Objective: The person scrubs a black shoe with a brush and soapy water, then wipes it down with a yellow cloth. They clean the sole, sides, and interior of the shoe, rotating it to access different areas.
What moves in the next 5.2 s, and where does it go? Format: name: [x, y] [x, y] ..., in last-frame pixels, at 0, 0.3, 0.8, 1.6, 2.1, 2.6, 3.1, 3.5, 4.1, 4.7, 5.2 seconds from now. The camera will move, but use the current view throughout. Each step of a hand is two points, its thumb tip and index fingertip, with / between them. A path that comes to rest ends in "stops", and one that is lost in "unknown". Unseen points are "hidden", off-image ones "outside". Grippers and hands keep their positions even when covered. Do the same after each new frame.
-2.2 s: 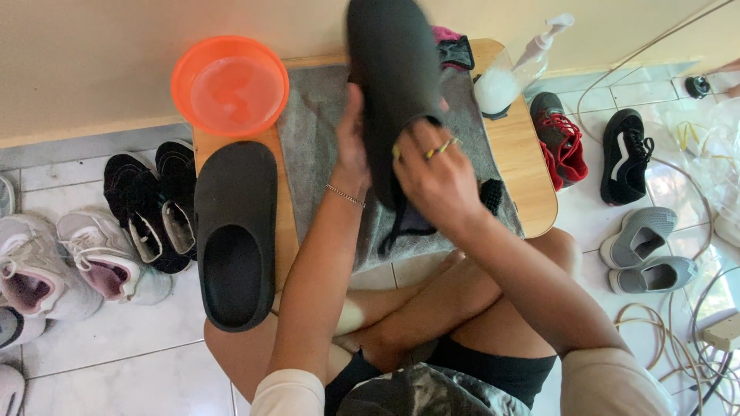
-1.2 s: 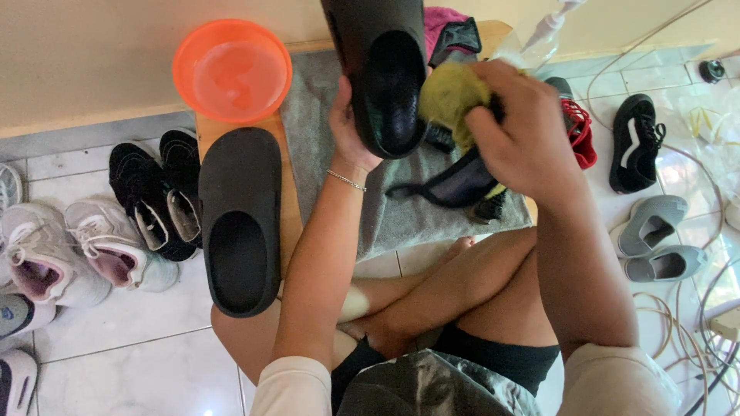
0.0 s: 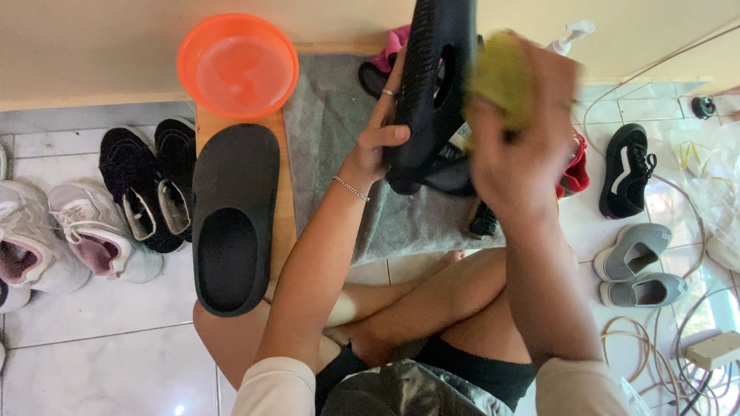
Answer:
black clog shoe: [435, 81] [409, 69] [417, 72] [410, 65] [432, 99] [455, 100] [446, 91] [474, 79] [467, 70] [460, 95] [442, 95]
yellow cloth with black trim: [497, 92] [415, 168] [452, 106] [491, 155] [490, 21] [523, 38] [482, 130] [468, 108] [440, 109] [529, 64] [496, 62]
left hand: [406, 134]/[406, 45] [402, 106]/[370, 43] [413, 123]/[404, 72] [409, 112]/[396, 69] [436, 152]/[425, 78] [450, 147]/[434, 71] [453, 141]/[425, 63] [467, 148]/[444, 70] [457, 132]/[436, 70] [453, 145]/[434, 66] [424, 140]/[418, 43]
right hand: [482, 111]/[504, 62] [407, 189]/[405, 164] [452, 130]/[453, 87] [528, 133]/[530, 83] [477, 44]/outside [504, 65]/[514, 16] [468, 136]/[468, 113] [463, 112]/[476, 87] [437, 113]/[451, 99] [526, 72]/[531, 38] [493, 73]/[499, 37]

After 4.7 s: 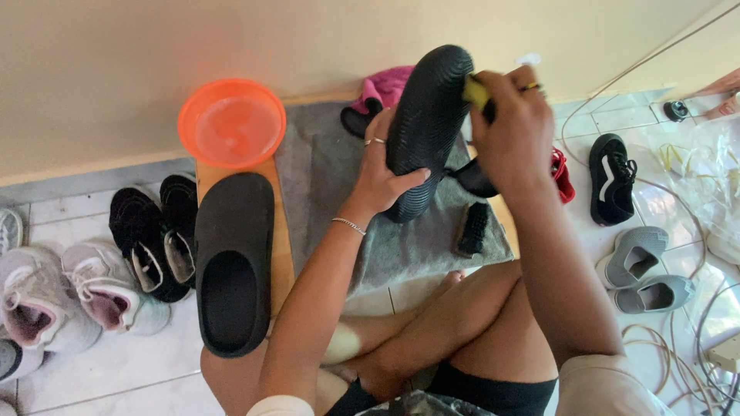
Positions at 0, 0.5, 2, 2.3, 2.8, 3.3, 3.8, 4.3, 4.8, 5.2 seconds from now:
black clog shoe: [425, 129] [410, 131] [406, 140] [402, 139] [391, 128] [397, 135] [397, 135] [402, 126] stops
yellow cloth with black trim: [479, 98] [450, 100] [437, 107] [445, 91] [399, 154] [418, 105] [421, 109] [410, 153] [422, 160] [394, 164]
left hand: [427, 173]/[399, 108] [399, 172]/[384, 91] [398, 173]/[390, 110] [402, 174]/[396, 103] [398, 171]/[389, 112] [409, 173]/[390, 101] [411, 176]/[392, 101] [413, 163]/[389, 89] [421, 168]/[382, 80] [409, 148]/[381, 84]
right hand: [478, 105]/[477, 78] [449, 109]/[449, 80] [430, 111]/[437, 79] [438, 96]/[439, 63] [395, 153]/[392, 129] [411, 109]/[412, 82] [416, 110]/[414, 86] [404, 156]/[404, 128] [414, 165]/[422, 143] [387, 160]/[392, 139]

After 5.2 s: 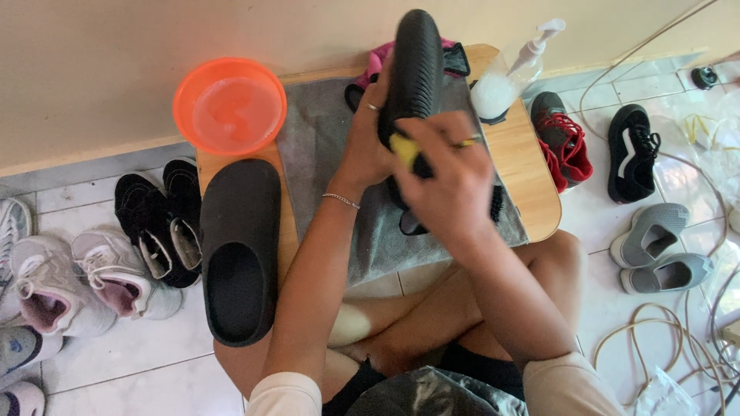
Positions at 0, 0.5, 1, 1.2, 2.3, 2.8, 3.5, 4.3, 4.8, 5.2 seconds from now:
black clog shoe: [412, 102] [409, 98] [391, 101] [365, 97] [400, 96] [386, 88] [363, 83] [400, 103] [392, 102] [389, 101]
yellow cloth with black trim: [408, 150] [413, 140] [484, 170] [493, 180] [442, 104] [440, 162] [414, 163] [440, 111] [429, 151] [412, 177]
left hand: [423, 129]/[393, 58] [421, 128]/[383, 49] [387, 126]/[369, 65] [334, 118]/[348, 71] [394, 129]/[382, 78] [382, 119]/[366, 80] [369, 103]/[346, 65] [397, 122]/[377, 56] [403, 113]/[362, 52] [405, 116]/[361, 56]
right hand: [400, 145]/[406, 123] [405, 140]/[413, 115] [482, 160]/[482, 131] [500, 168]/[500, 144] [430, 107]/[434, 69] [434, 158]/[421, 134] [407, 168]/[396, 146] [436, 107]/[438, 83] [423, 154]/[420, 133] [409, 178]/[407, 157]

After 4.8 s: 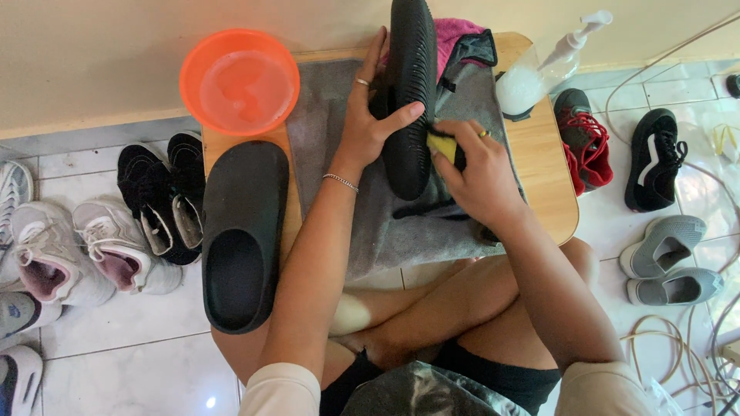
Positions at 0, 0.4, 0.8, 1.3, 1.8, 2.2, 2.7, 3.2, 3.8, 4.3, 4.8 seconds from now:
black clog shoe: [409, 92] [406, 91] [408, 92] [411, 92] [422, 96] [414, 97] [429, 100] [430, 114] [392, 108] [397, 131] [375, 100]
yellow cloth with black trim: [444, 148] [424, 174] [439, 171] [422, 181] [466, 32] [425, 202] [462, 55] [502, 85] [422, 133] [419, 95] [401, 123]
left hand: [420, 105]/[381, 35] [422, 108]/[380, 39] [425, 112]/[385, 42] [427, 112]/[387, 41] [421, 124]/[397, 46] [418, 116]/[381, 43] [424, 141]/[392, 40] [400, 148]/[397, 57] [348, 105]/[395, 78] [371, 135]/[405, 94] [345, 104]/[384, 80]
right hand: [438, 151]/[437, 128] [421, 175]/[420, 153] [430, 170]/[438, 150] [419, 179]/[415, 163] [456, 36]/[475, 30] [421, 200]/[413, 186] [457, 57]/[452, 17] [494, 78]/[499, 50] [406, 153]/[390, 130] [414, 87]/[399, 28] [397, 159]/[376, 133]

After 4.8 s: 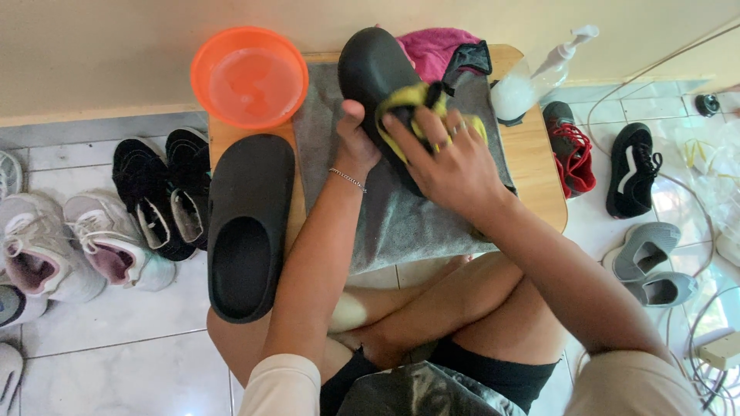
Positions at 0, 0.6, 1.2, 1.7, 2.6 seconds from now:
black clog shoe: [382, 98] [382, 123] [403, 108] [407, 97] [387, 106]
yellow cloth with black trim: [410, 116] [393, 61] [470, 90] [456, 165] [454, 188]
left hand: [353, 101]/[390, 80] [362, 128]/[389, 88] [371, 93]/[396, 70] [361, 82]/[384, 51] [355, 71]/[388, 57]
right hand: [405, 150]/[387, 124] [396, 75]/[400, 46] [461, 101]/[464, 70] [421, 181]/[409, 173] [459, 196]/[455, 182]

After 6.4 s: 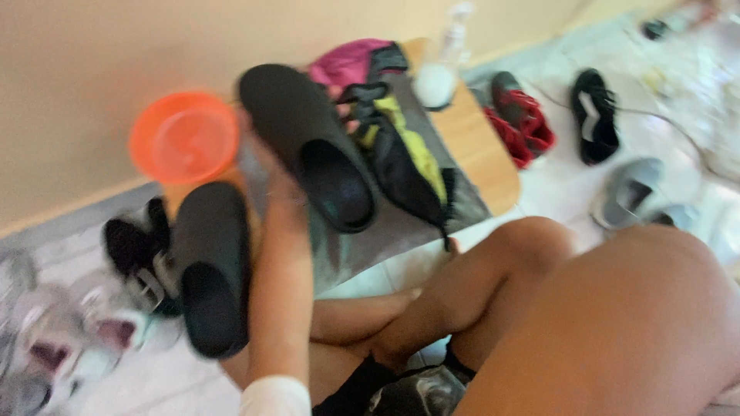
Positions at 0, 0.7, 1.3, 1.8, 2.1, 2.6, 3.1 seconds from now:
black clog shoe: [306, 144] [330, 112] [447, 69] [558, 63] [567, 135] [531, 137] [522, 140]
black clog shoe: [213, 268] [213, 268] [227, 251] [231, 252] [233, 258] [250, 210] [331, 130]
left hand: [259, 107]/[335, 83] [261, 88]/[319, 49] [217, 275]/[182, 253] [234, 281]/[183, 247] [212, 299]/[195, 270] [261, 278]/[213, 245] [355, 203]/[287, 180]
right hand: outside/[431, 306] [364, 202]/[398, 106] [518, 126]/[479, 89] [614, 135]/[577, 123] [579, 189]/[604, 152] [517, 195]/[555, 147] [416, 236]/[422, 159]

